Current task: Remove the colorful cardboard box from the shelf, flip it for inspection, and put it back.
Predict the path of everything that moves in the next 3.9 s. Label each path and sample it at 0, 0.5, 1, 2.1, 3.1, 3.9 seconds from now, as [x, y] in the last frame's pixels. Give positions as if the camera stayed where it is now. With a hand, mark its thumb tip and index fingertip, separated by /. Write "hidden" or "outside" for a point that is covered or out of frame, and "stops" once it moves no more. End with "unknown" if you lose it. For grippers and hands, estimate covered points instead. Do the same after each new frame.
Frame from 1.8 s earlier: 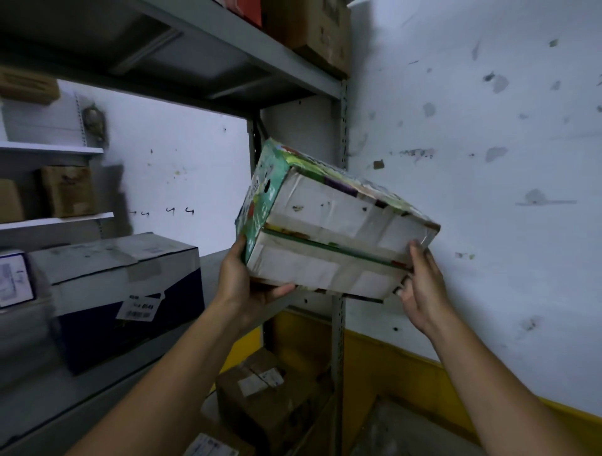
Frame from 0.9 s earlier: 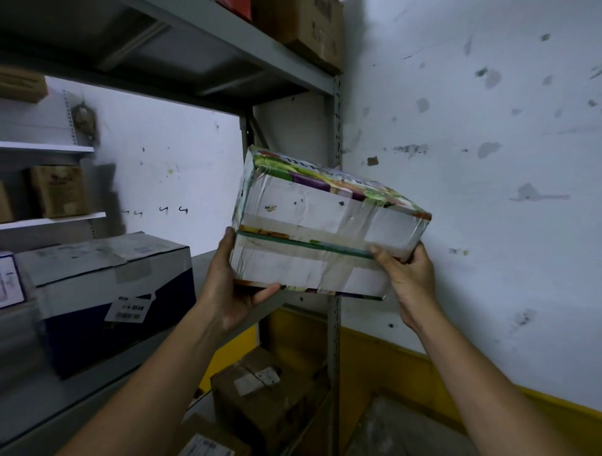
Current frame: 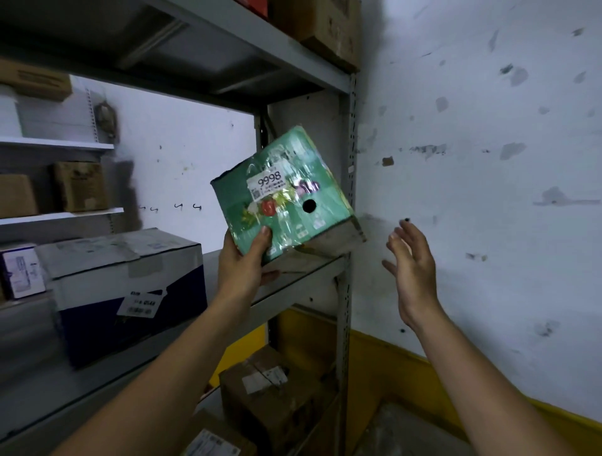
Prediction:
colorful green produce box: [285, 196] [278, 230] [262, 239] [261, 246] [248, 281] hidden
left hand: [264, 228]/[251, 220] [262, 253]/[235, 226] [259, 261]/[231, 232] [260, 285]/[249, 258] outside unknown
right hand: [394, 236]/[400, 219] [318, 249]/[316, 238] [300, 247]/[304, 245] [281, 264]/[282, 256] [96, 383]/[76, 385] unknown

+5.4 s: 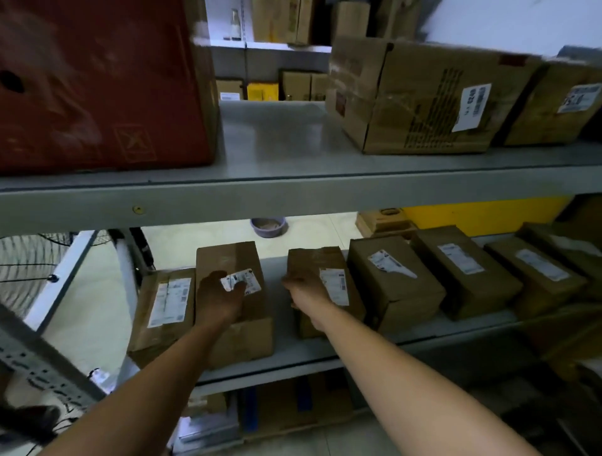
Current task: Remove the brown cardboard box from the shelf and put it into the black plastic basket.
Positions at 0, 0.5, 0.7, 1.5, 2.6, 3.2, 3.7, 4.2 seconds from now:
brown cardboard box with green characters: [233, 301] [235, 301] [238, 301] [288, 283] [358, 284] [351, 295] [332, 296] [338, 325]
left hand: [244, 280]/[230, 275] [233, 296]/[224, 294] [234, 298]/[224, 297] [238, 251]/[233, 260] [323, 285]/[295, 266] [321, 284]/[306, 285] [290, 284]/[282, 312] [279, 287]/[280, 326]
right hand: [281, 277]/[283, 278] [252, 298]/[260, 301] [253, 300]/[259, 300] [327, 263]/[351, 253] [442, 271]/[445, 257] [422, 293]/[429, 267] [459, 274]/[432, 256] [407, 299]/[409, 291]

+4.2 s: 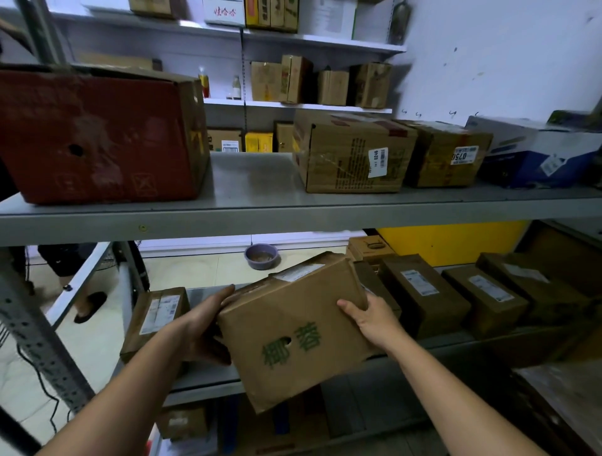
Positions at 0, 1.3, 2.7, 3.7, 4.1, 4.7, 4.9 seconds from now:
brown cardboard box with green characters: [296, 329] [419, 337] hidden hidden hidden hidden hidden
left hand: [241, 287]/[242, 320] [379, 301]/[369, 306] unknown
right hand: [335, 297]/[340, 293] [494, 326]/[486, 338] unknown

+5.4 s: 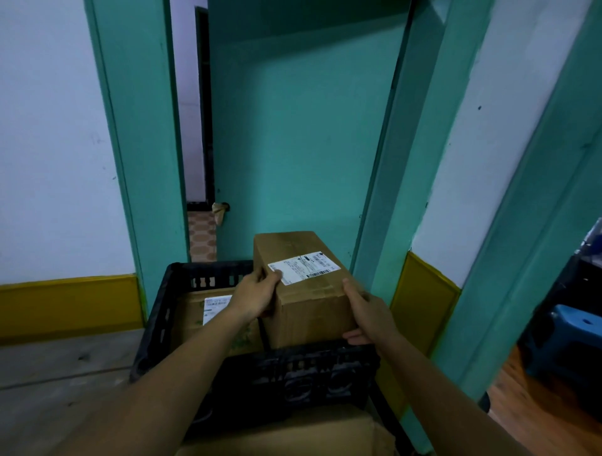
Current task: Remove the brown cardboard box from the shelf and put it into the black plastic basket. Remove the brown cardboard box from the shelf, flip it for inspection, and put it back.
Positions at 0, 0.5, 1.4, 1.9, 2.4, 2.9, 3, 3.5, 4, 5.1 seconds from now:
brown cardboard box with green characters: [303, 287] [294, 300] [291, 310] [299, 313] [299, 313] hidden hidden hidden hidden hidden
left hand: [280, 268]/[274, 267] [265, 298]/[264, 308] [288, 335]/[271, 314] [256, 295]/[244, 281] outside unknown
right hand: [343, 277]/[350, 294] [318, 302]/[326, 315] [324, 332]/[321, 315] [290, 282]/[293, 270] outside unknown

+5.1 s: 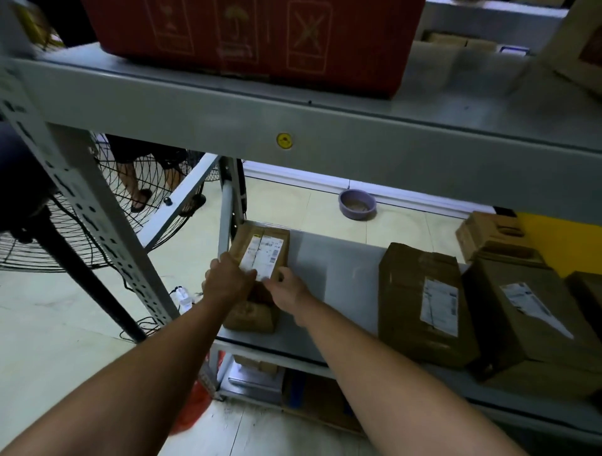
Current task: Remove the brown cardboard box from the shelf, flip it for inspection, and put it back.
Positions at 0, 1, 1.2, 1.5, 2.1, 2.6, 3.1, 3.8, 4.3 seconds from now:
small brown cardboard box with white label: [256, 273] [329, 297] [382, 316] [467, 385] [551, 387] [588, 374] [601, 380] [488, 386] [511, 404]
left hand: [260, 272]/[234, 263] [317, 273]/[303, 281] [351, 280]/[312, 278] [456, 322]/[363, 278] [528, 365]/[485, 323] outside/[475, 264] outside/[448, 269] [445, 335]/[423, 378] outside/[427, 314]
right hand: [263, 277]/[270, 270] [364, 292]/[385, 271] [442, 325]/[456, 283] outside outside outside outside outside outside

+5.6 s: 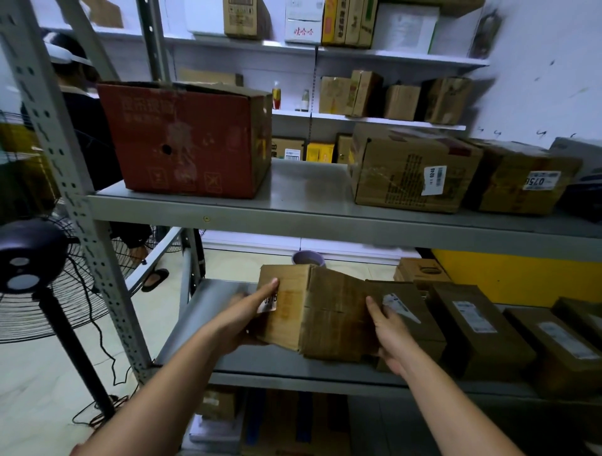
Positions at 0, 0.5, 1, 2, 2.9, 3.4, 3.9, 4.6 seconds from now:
small brown cardboard box with white label: [312, 312] [312, 302] [297, 301] [297, 309] [273, 311] [261, 300] [257, 310] [262, 303]
left hand: [280, 281]/[272, 297] [281, 286]/[272, 288] [252, 298]/[259, 307] [234, 277]/[246, 309] [243, 292]/[239, 303] [248, 303]/[235, 304] [248, 326]/[250, 327] [270, 309]/[263, 302]
right hand: [369, 292]/[371, 296] [361, 289]/[365, 288] [350, 298]/[349, 283] [350, 299]/[355, 279] [317, 310]/[315, 272] [285, 300]/[289, 296] [263, 325]/[271, 312] [306, 322]/[310, 317]

